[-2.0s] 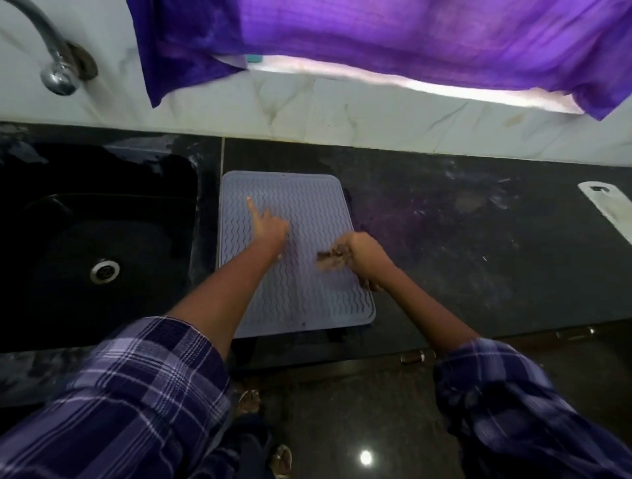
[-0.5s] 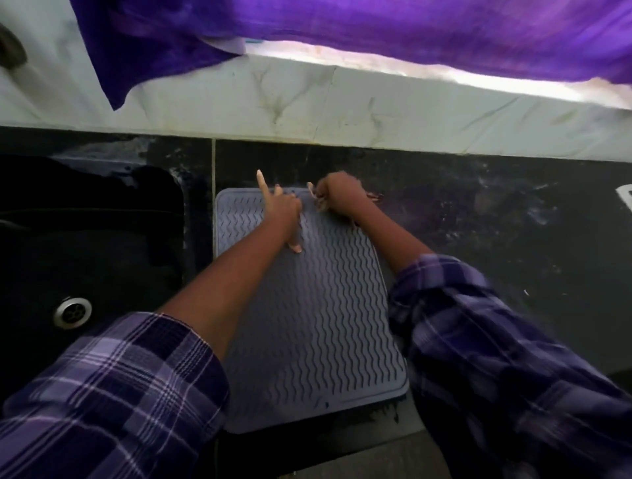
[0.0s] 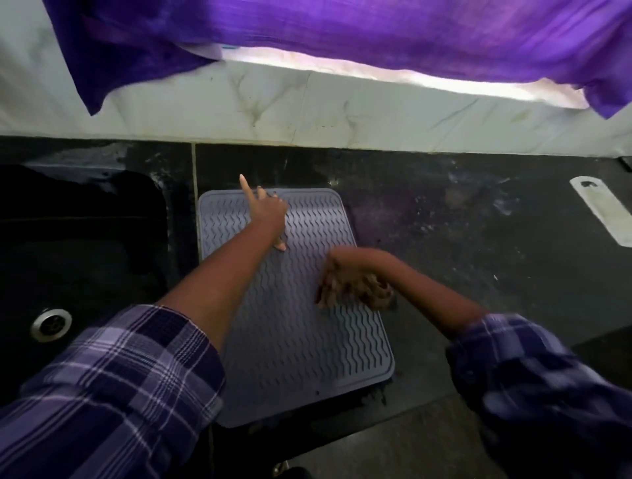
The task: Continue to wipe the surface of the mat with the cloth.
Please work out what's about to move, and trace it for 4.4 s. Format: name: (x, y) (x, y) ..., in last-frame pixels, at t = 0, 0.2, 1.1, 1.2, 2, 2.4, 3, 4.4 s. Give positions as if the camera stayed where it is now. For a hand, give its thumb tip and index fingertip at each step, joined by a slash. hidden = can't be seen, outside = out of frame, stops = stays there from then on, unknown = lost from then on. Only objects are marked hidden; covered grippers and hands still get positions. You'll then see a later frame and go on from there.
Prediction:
brown striped cloth: (352, 287) (317, 223) (344, 301) (354, 345) (380, 332) (348, 193) (374, 270) (376, 259)
left hand: (285, 250)/(278, 199) (283, 249)/(276, 199) (311, 299)/(305, 263) (313, 302)/(303, 261) (310, 286)/(293, 249) (310, 247)/(294, 197) (310, 244)/(291, 198) (311, 248)/(288, 205)
right hand: (333, 285)/(331, 284) (301, 225)/(300, 220) (335, 301)/(336, 294) (342, 341)/(343, 334) (370, 324)/(356, 323) (339, 189)/(333, 189) (354, 266)/(351, 264) (355, 250)/(353, 246)

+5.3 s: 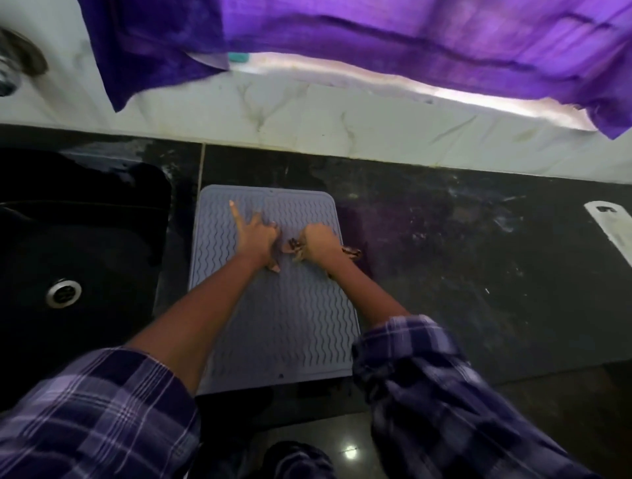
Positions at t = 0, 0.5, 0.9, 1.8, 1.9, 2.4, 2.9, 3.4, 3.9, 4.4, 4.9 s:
brown striped cloth: (316, 251) (337, 288) (347, 375) (377, 362) (379, 330) (344, 207) (349, 323) (276, 253) (277, 244) (259, 234) (268, 250)
left hand: (278, 269)/(272, 228) (292, 303)/(282, 259) (294, 317)/(289, 260) (277, 336)/(276, 274) (282, 333)/(280, 268) (261, 261)/(257, 210) (262, 260)/(257, 217) (213, 246)/(210, 232) (209, 232)/(203, 209) stops
right hand: (305, 248)/(307, 246) (320, 289)/(325, 282) (341, 376)/(340, 365) (362, 352)/(363, 345) (363, 323)/(368, 321) (322, 199)/(322, 198) (331, 325)/(332, 316) (248, 250)/(251, 248) (241, 242)/(255, 241) (230, 231)/(243, 226) (245, 240)/(245, 241)

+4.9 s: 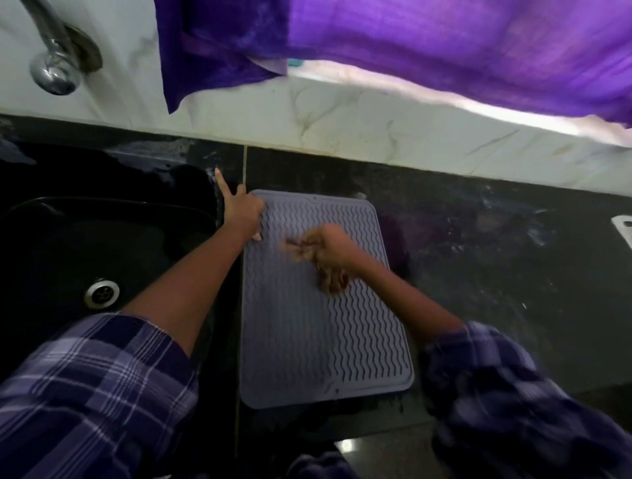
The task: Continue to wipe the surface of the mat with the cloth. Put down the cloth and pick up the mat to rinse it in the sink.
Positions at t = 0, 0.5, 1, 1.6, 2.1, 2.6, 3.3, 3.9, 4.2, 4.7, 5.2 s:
gray ribbed drying mat: (318, 286) (318, 286) (318, 286) (318, 286) (318, 286) (318, 286) (318, 286) (318, 286) (320, 285) (318, 275) (316, 243)
brown striped cloth: (322, 263) (335, 346) (379, 307) (459, 333) (428, 294) (456, 292) stops
left hand: (258, 240)/(255, 216) (258, 237)/(255, 227) (300, 290)/(288, 291) (343, 332)/(335, 307) (346, 356)/(333, 335) (329, 374)/(324, 349) (310, 396)/(315, 354) (307, 386)/(306, 337) (261, 412)/(263, 393) (271, 391)/(274, 368) (258, 310)/(256, 292)
right hand: (301, 253)/(299, 253) (328, 344)/(316, 345) (372, 312)/(380, 312) (466, 336)/(473, 334) (455, 338)/(464, 319) (445, 339)/(459, 312) (396, 404)/(407, 362) (401, 379)/(412, 332) (391, 398)/(382, 380) (400, 374)/(388, 375) (419, 287)/(401, 273)

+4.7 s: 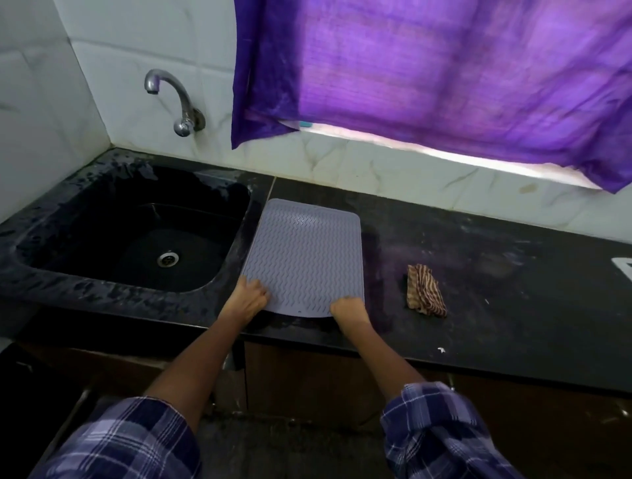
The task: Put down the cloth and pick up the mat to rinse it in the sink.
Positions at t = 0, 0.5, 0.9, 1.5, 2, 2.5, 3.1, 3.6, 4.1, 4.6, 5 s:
gray ribbed drying mat: (308, 255) (305, 224) (201, 103) (118, 131) (137, 154) (169, 174) (304, 125) (309, 197) (300, 238) (303, 239) (304, 250)
left hand: (254, 297)/(260, 289) (250, 220)/(252, 218) outside outside (13, 66)/(18, 66) (81, 101)/(82, 101) (248, 30)/(254, 32) (256, 184)/(263, 181) (245, 262)/(252, 255) (254, 274)/(261, 272) (255, 283)/(259, 283)
right hand: (350, 310)/(343, 314) (348, 223)/(342, 220) (265, 29)/(259, 26) (158, 64)/(158, 67) (173, 81)/(171, 83) (210, 108)/(213, 103) (365, 51)/(361, 50) (375, 196)/(365, 199) (350, 278)/(348, 284) (353, 289)/(350, 292) (359, 306)/(360, 309)

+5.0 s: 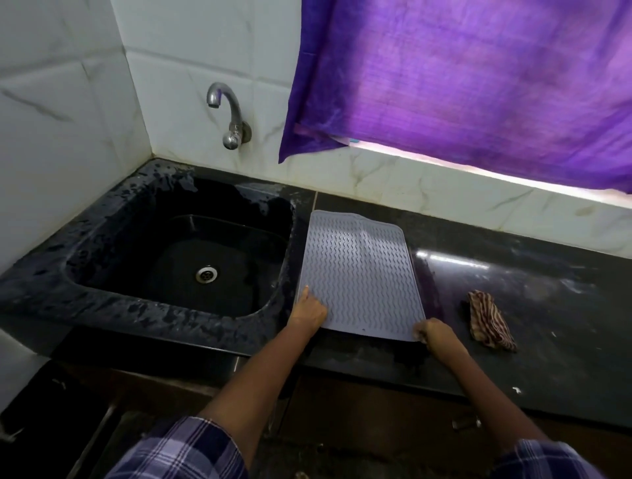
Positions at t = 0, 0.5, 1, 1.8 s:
left hand: (312, 308)/(314, 307) (309, 313)/(311, 314) (322, 266)/(321, 263) (356, 253)/(347, 240)
right hand: (423, 337)/(426, 341) (419, 348)/(420, 347) (425, 279)/(421, 282) (380, 237)/(384, 229)

